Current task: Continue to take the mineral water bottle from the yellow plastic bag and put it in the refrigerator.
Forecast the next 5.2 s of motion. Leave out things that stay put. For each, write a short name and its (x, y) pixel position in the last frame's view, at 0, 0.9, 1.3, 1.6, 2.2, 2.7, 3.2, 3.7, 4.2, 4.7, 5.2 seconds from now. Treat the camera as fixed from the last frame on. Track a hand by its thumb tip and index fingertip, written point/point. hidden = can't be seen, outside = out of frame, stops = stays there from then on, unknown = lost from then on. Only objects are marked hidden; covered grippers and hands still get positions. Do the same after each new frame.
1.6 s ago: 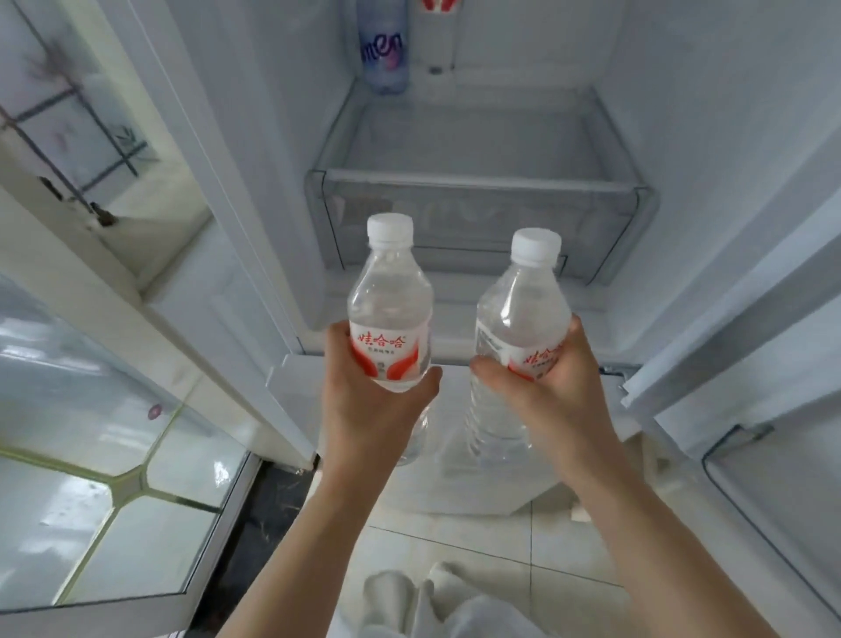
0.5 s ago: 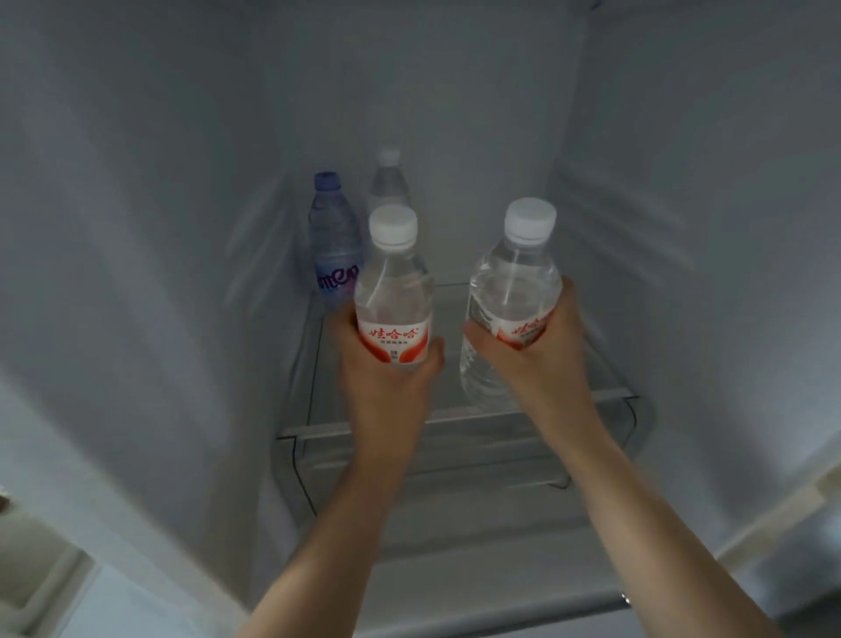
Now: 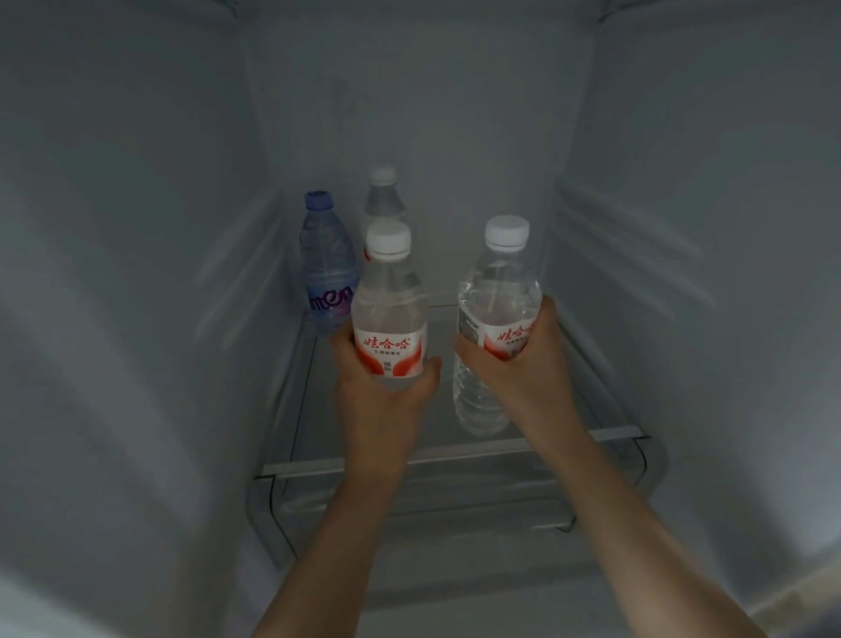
clear water bottle with red-and-white label: (390, 338) (440, 277) (443, 259) (441, 252) (439, 247) (439, 247) (439, 247) hidden hidden hidden hidden
clear water bottle with red-and-white label: (497, 330) (505, 280) (498, 258) (496, 252) (496, 247) (496, 247) (496, 247) hidden hidden hidden hidden
left hand: (444, 363)/(380, 319) (463, 339)/(414, 280) (463, 313)/(413, 263) (460, 306)/(412, 260) (445, 327)/(423, 298) (451, 424)/(454, 393) outside unknown
right hand: (454, 343)/(505, 288) (467, 331)/(513, 284) (467, 300)/(512, 261) (465, 295)/(507, 254) (483, 315)/(509, 297) (512, 397)/(527, 363) outside unknown

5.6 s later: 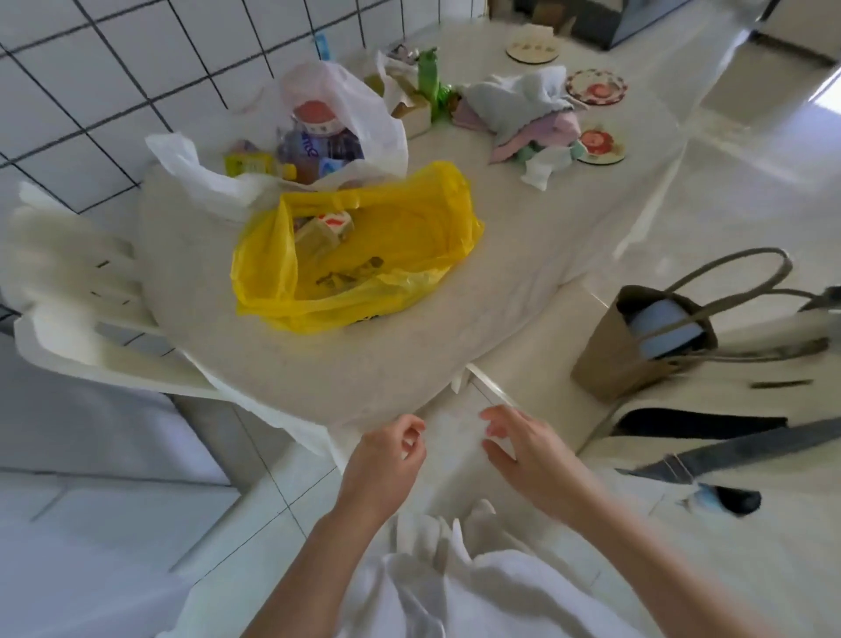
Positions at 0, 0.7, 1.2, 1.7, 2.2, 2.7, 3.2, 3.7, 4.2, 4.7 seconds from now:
clear water bottle with red-and-white label: hidden hidden hidden hidden (266, 263) (266, 263) (262, 269) (276, 280) (281, 284) (281, 288)
clear water bottle with red-and-white label: (323, 233) (323, 233) (323, 233) (323, 233) (323, 233) (323, 233) (325, 235) (351, 245) (356, 238) (360, 256)
yellow plastic bag: (355, 250) (355, 250) (355, 231) (360, 242) (349, 241) (346, 246) (350, 255) stops
left hand: (421, 435)/(426, 426) (329, 286)/(328, 279) (304, 271)/(303, 265) (277, 252)/(266, 234) (260, 252)/(228, 240) (254, 261)/(244, 254) (281, 277)/(235, 268) (299, 289)/(250, 280) (301, 288)/(257, 277) (308, 289)/(259, 283)
right hand: (483, 437)/(480, 413) (387, 288)/(384, 277) (338, 241)/(330, 232) (329, 218)/(309, 209) (321, 201)/(297, 178) (324, 206)/(308, 201) (321, 245)/(283, 227) (365, 256)/(331, 252) (342, 243)/(342, 240) (336, 242)/(362, 197)

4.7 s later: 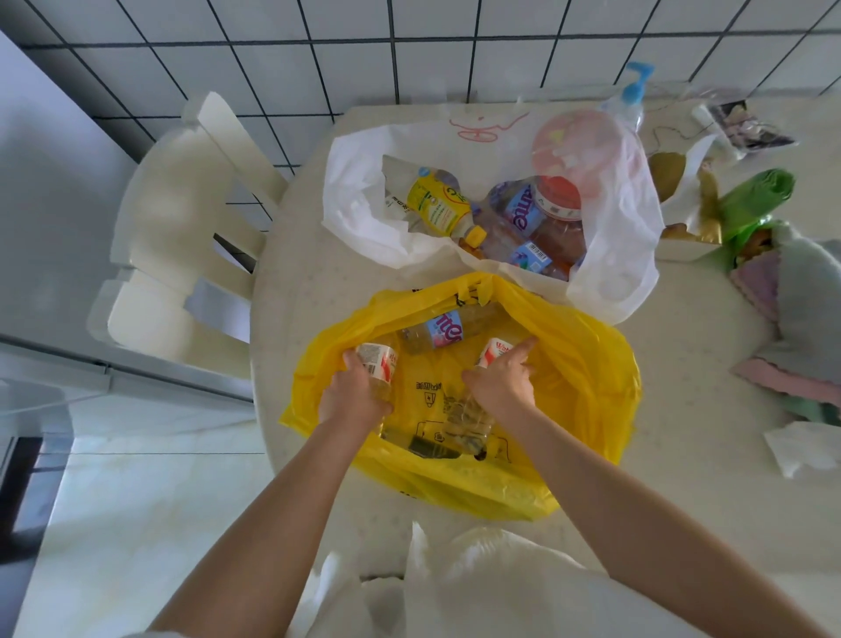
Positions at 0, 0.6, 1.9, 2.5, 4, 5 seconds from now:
clear water bottle with red-and-white label: (373, 376) (383, 390) outside outside outside outside
clear water bottle with red-and-white label: (482, 389) (494, 391) outside outside outside outside
left hand: (398, 404)/(356, 355) (406, 373)/(382, 372) outside outside outside outside
right hand: (465, 370)/(536, 333) (475, 376)/(512, 366) outside outside outside outside

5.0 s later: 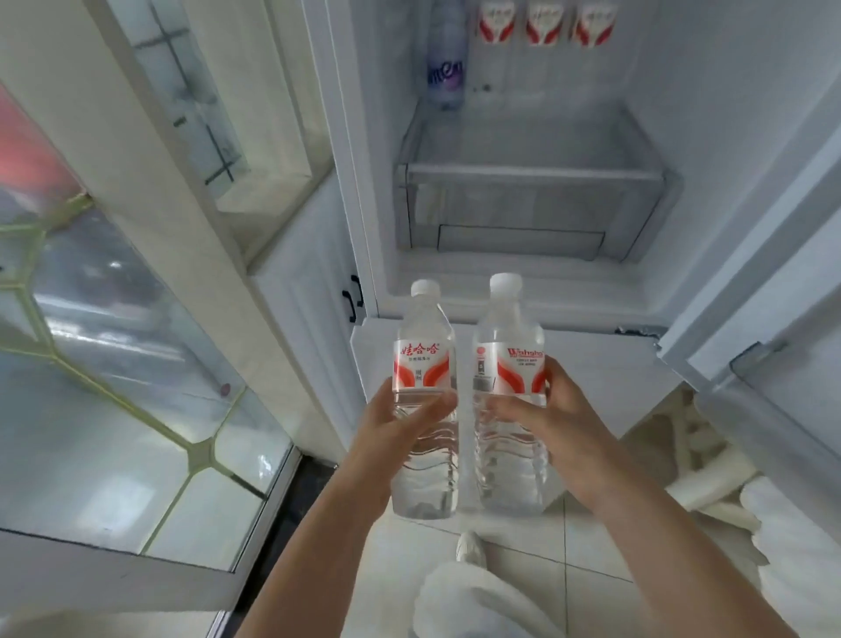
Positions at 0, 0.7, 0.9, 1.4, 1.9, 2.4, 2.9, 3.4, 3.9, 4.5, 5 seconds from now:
clear water bottle with red-and-white label: (424, 399) (500, 56) (501, 24) (486, 37) (478, 25) (469, 39) (451, 33) (448, 34) (448, 36) (448, 36) hidden
clear water bottle with red-and-white label: (510, 393) (584, 96) (583, 55) (555, 48) (543, 58) (528, 60) (503, 45) (492, 42) (491, 39) (491, 39) hidden
left hand: (464, 400)/(441, 378) (522, 103)/(503, 78) (525, 71)/(502, 37) (519, 79)/(482, 39) (507, 87)/(483, 28) (492, 111)/(461, 60) (468, 92)/(441, 63) (465, 90)/(440, 69) (459, 118)/(450, 80) (489, 276)/(506, 258) (486, 535)/(509, 529)
right hand: (480, 399)/(500, 361) (551, 95)/(581, 77) (550, 54)/(589, 30) (515, 62)/(577, 9) (506, 89)/(558, 26) (495, 116)/(532, 61) (477, 97)/(517, 47) (470, 91)/(507, 46) (505, 93)/(531, 70) (540, 259)/(553, 235) (557, 571)/(574, 538)

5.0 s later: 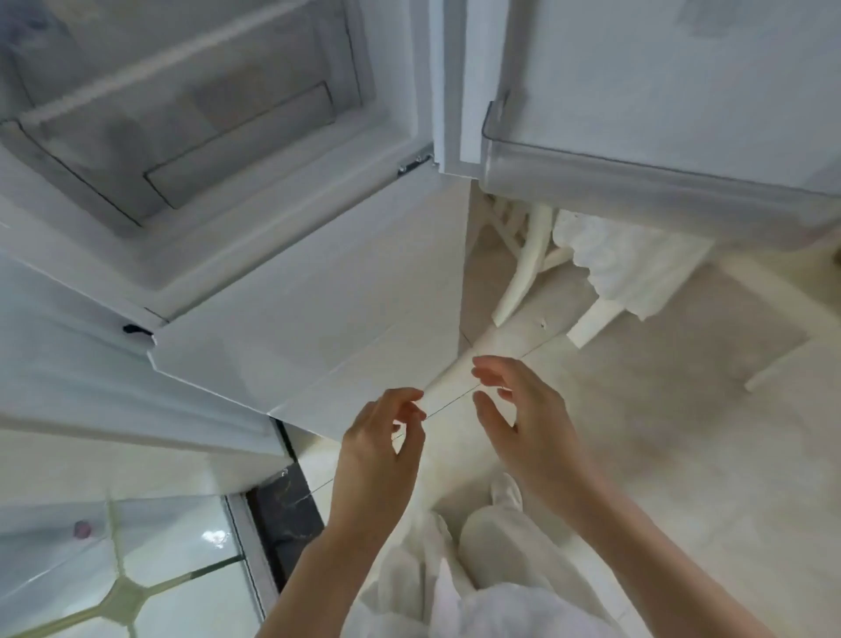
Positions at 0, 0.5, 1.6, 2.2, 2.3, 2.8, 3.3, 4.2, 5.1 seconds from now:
tapered water bottle with purple label: hidden hidden (686, 73) (686, 73) (686, 73) (686, 73) (687, 68) (682, 86) (697, 108)
slim clear water bottle with blue cap: hidden hidden hidden hidden hidden hidden hidden (747, 94) (767, 83)
left hand: (414, 420)/(426, 399) (775, 498)/(785, 482) outside outside outside (760, 88)/(756, 88) (700, 69)/(685, 61) (704, 88)/(670, 74) (730, 108)/(681, 100)
right hand: (477, 395)/(473, 362) outside outside outside outside (832, 73)/(814, 74) (753, 112)/(735, 111) (763, 103)/(739, 81) (781, 101)/(749, 83)

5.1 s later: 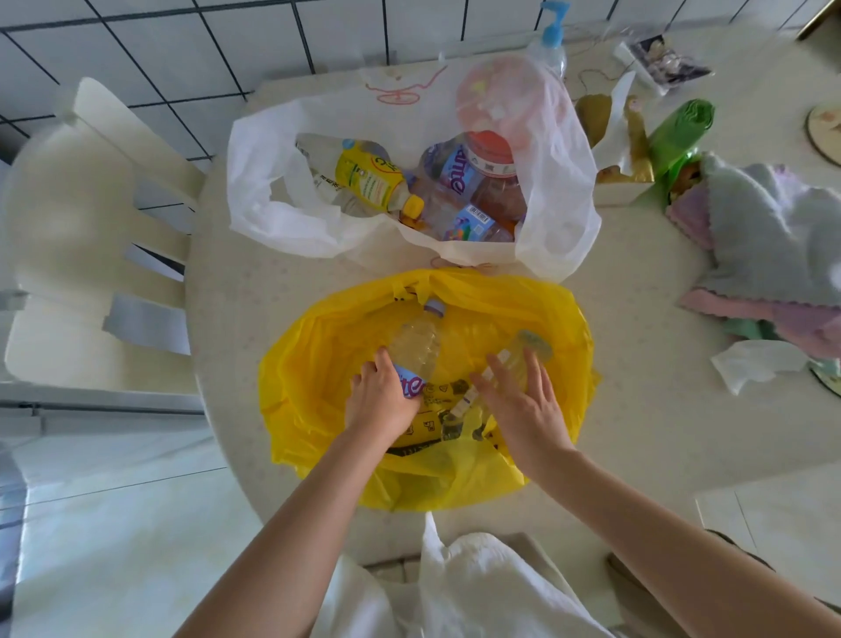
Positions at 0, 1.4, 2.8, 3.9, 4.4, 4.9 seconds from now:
tapered water bottle with purple label: (411, 358) (367, 544) outside outside outside outside
slim clear water bottle with blue cap: (497, 378) (524, 579) outside outside outside outside
left hand: (424, 394)/(377, 345) (401, 618)/(381, 521) outside outside outside outside
right hand: (498, 416)/(472, 366) (495, 596)/(501, 527) outside outside outside outside

